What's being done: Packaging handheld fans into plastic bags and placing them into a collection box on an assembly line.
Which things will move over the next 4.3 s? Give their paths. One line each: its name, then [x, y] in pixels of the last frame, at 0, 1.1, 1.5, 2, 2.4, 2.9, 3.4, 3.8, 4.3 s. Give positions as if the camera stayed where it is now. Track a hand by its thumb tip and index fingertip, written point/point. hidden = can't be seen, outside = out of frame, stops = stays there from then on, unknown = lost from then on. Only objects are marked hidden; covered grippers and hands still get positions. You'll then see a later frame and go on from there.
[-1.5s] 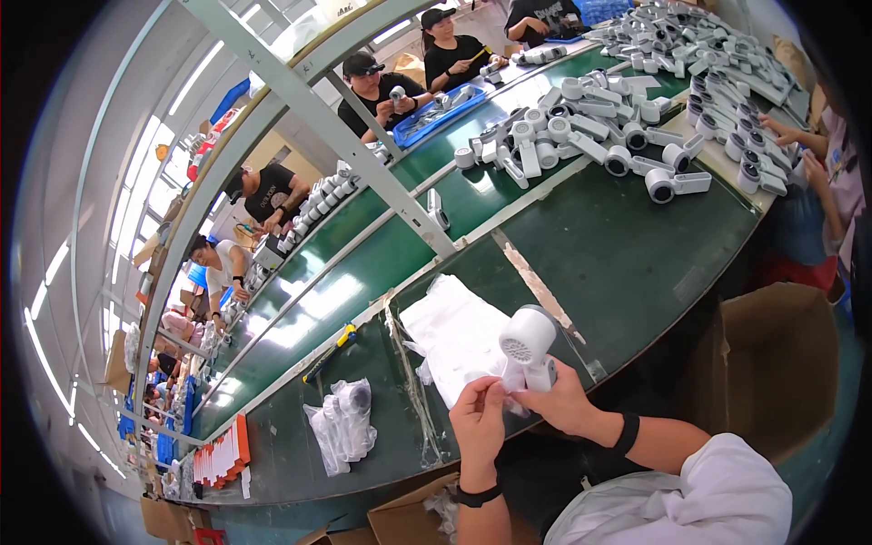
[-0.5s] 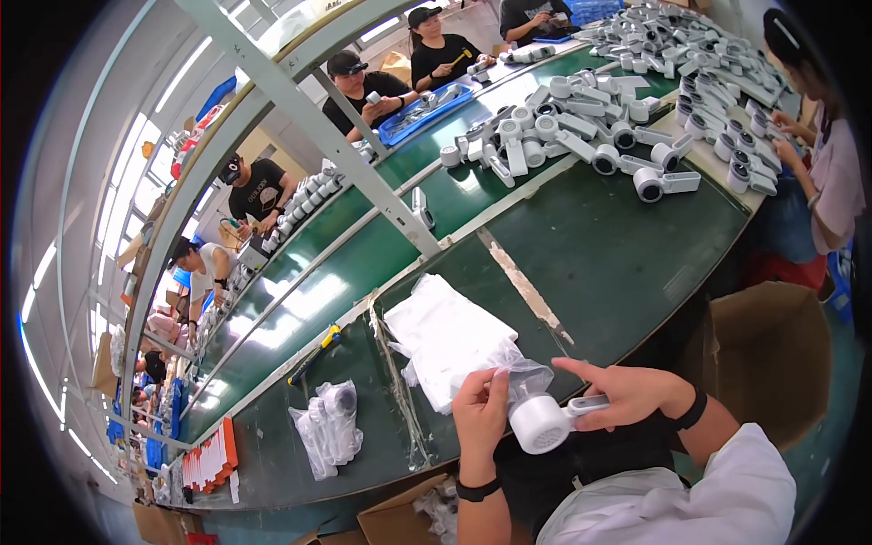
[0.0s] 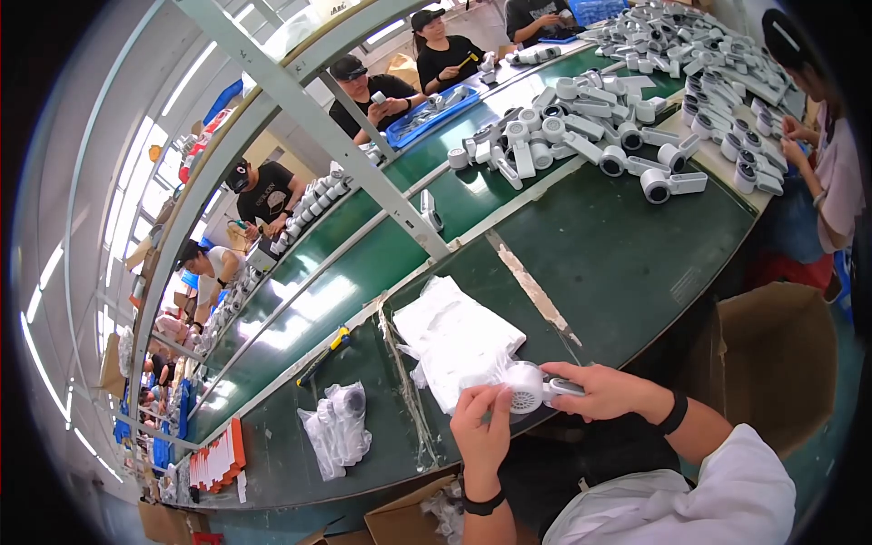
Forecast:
white handheld fan: [537, 388] [513, 373] [367, 442] [311, 458] [314, 444] stops
white handheld fan: [669, 184] [669, 184] [669, 184] [669, 184] [669, 184] [668, 185] [650, 189] [576, 305] [537, 354]
translucent plastic bag: [499, 377] [512, 374] [371, 443] [309, 459] [312, 444] stops
translucent plastic bag: hidden hidden hidden hidden hidden hidden [479, 375] [464, 360] [463, 356]
left hand: [506, 391]/[503, 388] [530, 416]/[520, 390] [406, 466]/[394, 454] [323, 478]/[314, 479] [344, 452]/[340, 449] [426, 430]/[426, 427] [464, 401]/[454, 395] [473, 380]/[466, 376] [469, 370]/[468, 368]
right hand: [555, 403]/[542, 367] [537, 380]/[527, 369] [510, 423]/[506, 415] [526, 404]/[524, 396] [522, 409]/[520, 400] [674, 199]/[679, 174] [667, 213]/[669, 194] [591, 337]/[592, 314] [539, 402]/[542, 369]

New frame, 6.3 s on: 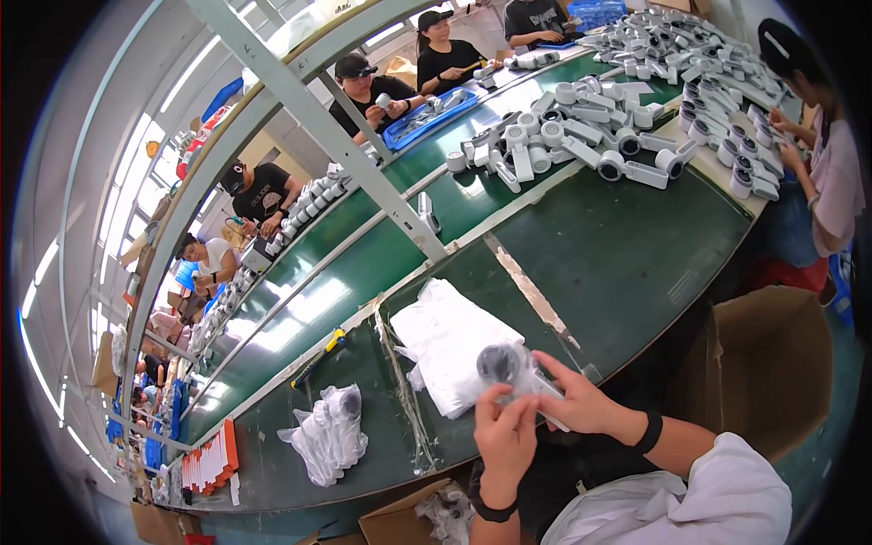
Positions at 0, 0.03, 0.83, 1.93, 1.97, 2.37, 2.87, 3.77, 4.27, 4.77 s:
white handheld fan: [516, 375] [517, 369] [499, 379] [298, 464] stops
white handheld fan: [627, 169] [627, 169] [627, 169] [627, 169] [627, 169] [627, 169] [627, 169] [566, 325] [536, 363] [532, 363]
translucent plastic bag: [503, 372] [510, 368] [503, 382] [297, 464] stops
left hand: [523, 397]/[519, 392] [532, 401]/[528, 396] [526, 417]/[519, 394] [317, 484]/[305, 485] [314, 484]/[302, 485] [396, 440]/[392, 435] [436, 427]/[434, 424] [472, 382]/[467, 377] [476, 381]/[467, 375] [466, 374]/[464, 371]
right hand: [537, 400]/[534, 358] [537, 395]/[537, 351] [536, 380]/[532, 361] [537, 398]/[535, 394] [536, 399]/[534, 395] [545, 386]/[542, 371] [647, 190]/[655, 158] [568, 364]/[566, 340] [543, 399]/[542, 377] [535, 401]/[535, 379]

